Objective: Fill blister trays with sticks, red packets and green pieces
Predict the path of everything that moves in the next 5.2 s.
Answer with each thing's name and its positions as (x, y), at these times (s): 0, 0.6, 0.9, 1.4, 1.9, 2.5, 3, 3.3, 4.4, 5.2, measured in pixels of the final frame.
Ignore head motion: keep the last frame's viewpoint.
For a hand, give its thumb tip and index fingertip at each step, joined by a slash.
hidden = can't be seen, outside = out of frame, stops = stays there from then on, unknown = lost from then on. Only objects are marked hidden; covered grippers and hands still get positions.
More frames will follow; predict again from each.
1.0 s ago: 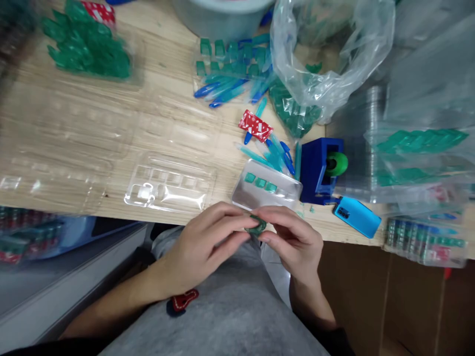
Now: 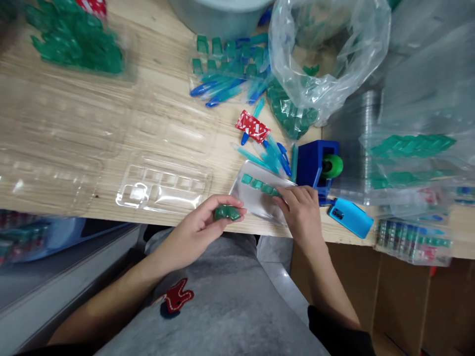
clear blister tray: (263, 193) (263, 193) (263, 193) (263, 193) (263, 193) (263, 193) (263, 193) (269, 195) (273, 198) (280, 202)
green plastic piece: (232, 213) (243, 229) (250, 233) (247, 236) (252, 247) (281, 229) (288, 197) (287, 199) (295, 202) (295, 202)
green plastic piece: (220, 213) (220, 218) (218, 224) (218, 231) (229, 237) (237, 236) hidden hidden hidden hidden
left hand: (232, 217)/(240, 205) (238, 225)/(241, 210) (235, 228)/(246, 222) (241, 234)/(241, 236) (249, 240)/(242, 247) (255, 238)/(257, 243) (250, 219)/(252, 220) (255, 210)/(248, 214) (250, 209)/(252, 216) (263, 220)/(256, 221)
right hand: (274, 195)/(274, 191) (247, 232)/(240, 219) (254, 243)/(247, 220) (256, 237)/(254, 234) (254, 256)/(248, 239) (278, 232)/(278, 222) (285, 199)/(281, 191) (285, 203)/(283, 191) (288, 235)/(286, 220) (295, 235)/(285, 235)

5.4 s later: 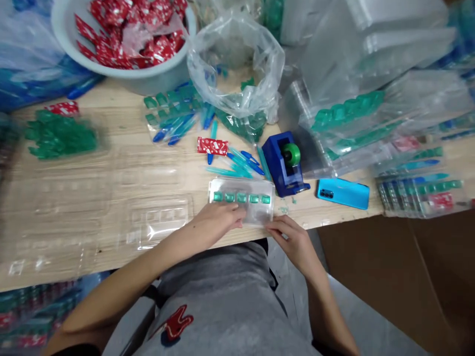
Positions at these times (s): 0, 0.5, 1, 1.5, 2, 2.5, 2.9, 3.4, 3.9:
clear blister tray: (241, 203) (245, 199) (243, 200) (244, 200) (243, 197) (237, 187) (186, 130) stops
green plastic piece: (254, 199) (254, 199) (254, 199) (254, 199) (254, 199) (250, 171) (195, 122) stops
green plastic piece: (266, 200) (266, 200) (266, 200) (266, 200) (266, 200) (263, 173) (205, 118) stops
green plastic piece: hidden hidden hidden hidden hidden (197, 232) (184, 211) (210, 221) (220, 224)
left hand: (243, 221)/(238, 226) (245, 220)/(239, 224) (243, 218)/(240, 225) (246, 219)/(244, 225) (243, 221)/(244, 225) (215, 225)/(221, 227) (185, 218)/(188, 207) (202, 230)/(195, 215) (208, 221)/(211, 219)
right hand: (271, 228)/(264, 230) (274, 222)/(270, 223) (268, 219)/(273, 196) (260, 224)/(276, 192) (262, 222)/(278, 190) (272, 198)/(264, 191) (214, 141)/(208, 139) (209, 235)/(200, 217) (223, 225)/(218, 214)

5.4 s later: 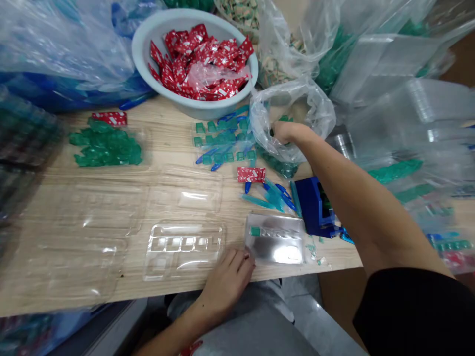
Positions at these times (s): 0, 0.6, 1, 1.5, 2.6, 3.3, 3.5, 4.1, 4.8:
handful of green plastic pieces: hidden (296, 222) (296, 240) (301, 243) (304, 260) (291, 256) (299, 260) (302, 247) (298, 268)
left hand: (251, 264)/(255, 263) (262, 241)/(266, 222) (274, 238)/(280, 235) (276, 240)/(273, 245) (269, 249)/(274, 252) (198, 223)/(204, 228) (123, 175)/(135, 177) (222, 219)/(231, 215) (270, 261)/(273, 265)
right hand: (264, 134)/(265, 131) (297, 188)/(285, 201) (296, 224)/(283, 221) (280, 242)/(281, 238) (297, 259)/(282, 246) (281, 251)/(276, 251) (295, 250)/(285, 248) (292, 241)/(282, 237) (279, 261)/(279, 259)

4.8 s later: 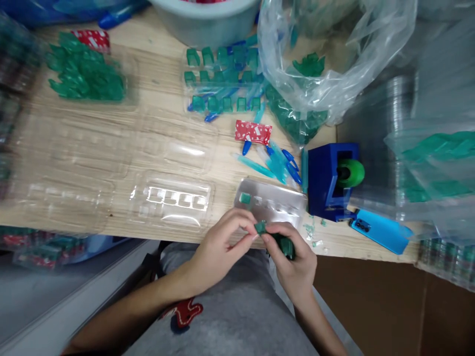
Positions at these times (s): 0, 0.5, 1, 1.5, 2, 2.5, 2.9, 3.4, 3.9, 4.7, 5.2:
handful of green plastic pieces: (285, 244) (283, 250) (277, 243) (267, 216) (275, 226) (274, 230) (266, 234) (274, 226) (277, 233) (286, 218) (284, 223)
green plastic piece: (260, 227) (263, 231) (261, 228) (257, 201) hidden hidden hidden (257, 202) stops
green plastic piece: hidden hidden hidden hidden hidden hidden hidden (248, 214) (254, 219) (266, 205) (267, 205)
left hand: (254, 231)/(256, 235) (254, 236)/(261, 235) (250, 238)/(262, 236) (226, 210)/(238, 209) (252, 226)/(259, 216) (251, 221)/(257, 220) (246, 228)/(256, 214) (234, 209)/(247, 208) (238, 217)/(253, 221) (231, 216)/(240, 216) (236, 217)/(247, 217)
right hand: (265, 233)/(264, 231) (261, 240)/(261, 229) (260, 233)/(254, 225) (264, 209)/(252, 195) (290, 200)/(252, 200) (282, 201)/(249, 194) (267, 207)/(243, 197) (254, 216)/(255, 210) (249, 226)/(248, 212) (277, 211)/(269, 203) (284, 216)/(266, 207)

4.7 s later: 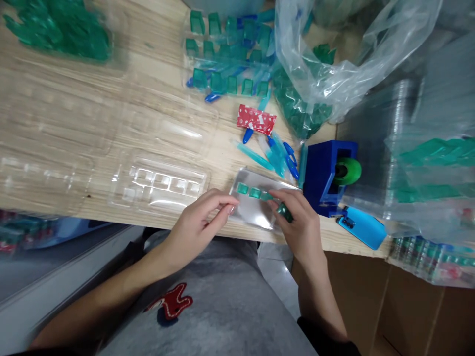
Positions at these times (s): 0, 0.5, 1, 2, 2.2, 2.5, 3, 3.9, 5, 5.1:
handful of green plastic pieces: (284, 211) (280, 216) (277, 218) (281, 234) (288, 230) (284, 231) (292, 251) (337, 270) hidden hidden
green plastic piece: hidden hidden hidden (267, 222) (271, 219) (267, 218) (270, 233) (278, 232) (281, 201) (278, 201)
left hand: (229, 205)/(239, 205) (234, 206)/(245, 207) (258, 223)/(266, 209) (246, 214)/(265, 221) (247, 221)/(260, 227) (271, 224)/(264, 215) (254, 233)/(259, 241) (271, 243)/(265, 235) (246, 210)/(250, 214) (248, 212)/(253, 217)
right hand: (275, 203)/(268, 195) (280, 209)/(264, 199) (255, 217)/(265, 180) (288, 214)/(276, 211) (283, 212)/(276, 207) (268, 218)/(270, 210) (288, 216)/(276, 225) (319, 234)/(316, 228) (284, 209)/(279, 198) (280, 208)/(277, 198)

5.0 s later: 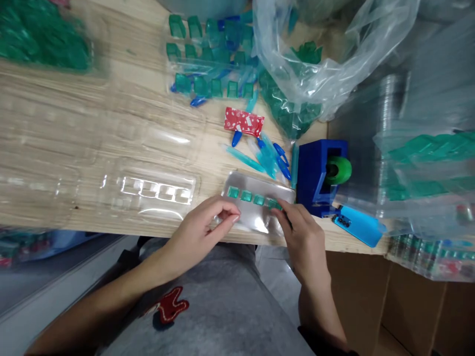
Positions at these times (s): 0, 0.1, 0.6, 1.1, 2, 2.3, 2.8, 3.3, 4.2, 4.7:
clear blister tray: (258, 204) (258, 204) (258, 204) (258, 204) (258, 204) (258, 204) (258, 204) (258, 204) (258, 208) (265, 219)
handful of green plastic pieces: hidden hidden (279, 231) (286, 246) (285, 242) (292, 249) (296, 245) (298, 223) (311, 248) (320, 266)
green plastic piece: hidden hidden hidden (259, 221) (259, 237) (256, 232) (273, 228) (282, 207) (280, 207) (291, 216)
left hand: (234, 214)/(238, 219) (236, 217)/(242, 221) (244, 223)/(255, 218) (253, 219)/(258, 220) (245, 230)/(250, 241) (235, 225)/(242, 231) (262, 235)/(265, 237) (239, 223)/(240, 228) (242, 222)/(248, 226) (251, 233)/(250, 236)
right hand: (275, 211)/(270, 200) (271, 210)/(268, 199) (302, 203)/(269, 188) (267, 229)/(267, 217) (264, 230)/(266, 238) (264, 248)/(270, 226) (271, 238)/(277, 223) (287, 214)/(281, 203) (282, 214)/(280, 197) (292, 257)/(297, 232)

